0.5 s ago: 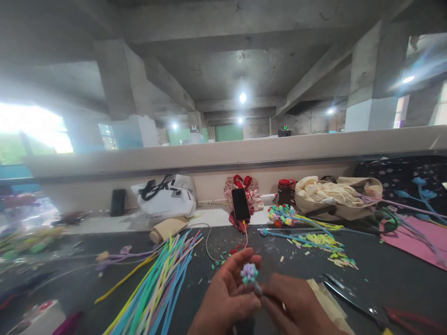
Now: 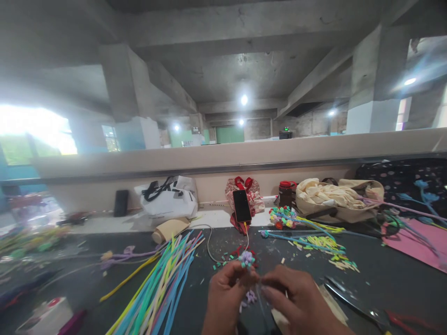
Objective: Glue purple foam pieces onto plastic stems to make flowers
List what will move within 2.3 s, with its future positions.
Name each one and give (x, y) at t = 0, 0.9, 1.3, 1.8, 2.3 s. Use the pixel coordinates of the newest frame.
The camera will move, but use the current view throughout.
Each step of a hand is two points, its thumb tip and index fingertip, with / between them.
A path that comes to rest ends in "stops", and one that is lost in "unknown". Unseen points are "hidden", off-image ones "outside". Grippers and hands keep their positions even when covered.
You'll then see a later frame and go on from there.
purple and teal foam flower on a blue stem: (247, 261) (272, 282) (267, 273) (266, 270) (255, 259)
left hand: (259, 275)/(256, 281) (260, 297)/(267, 302) (266, 291)/(267, 298) (270, 290)/(265, 300) (260, 280)/(255, 286)
right hand: (265, 292)/(263, 296) (274, 300)/(263, 280) (275, 300)/(263, 261) (278, 290)/(266, 258) (363, 290)/(354, 294)

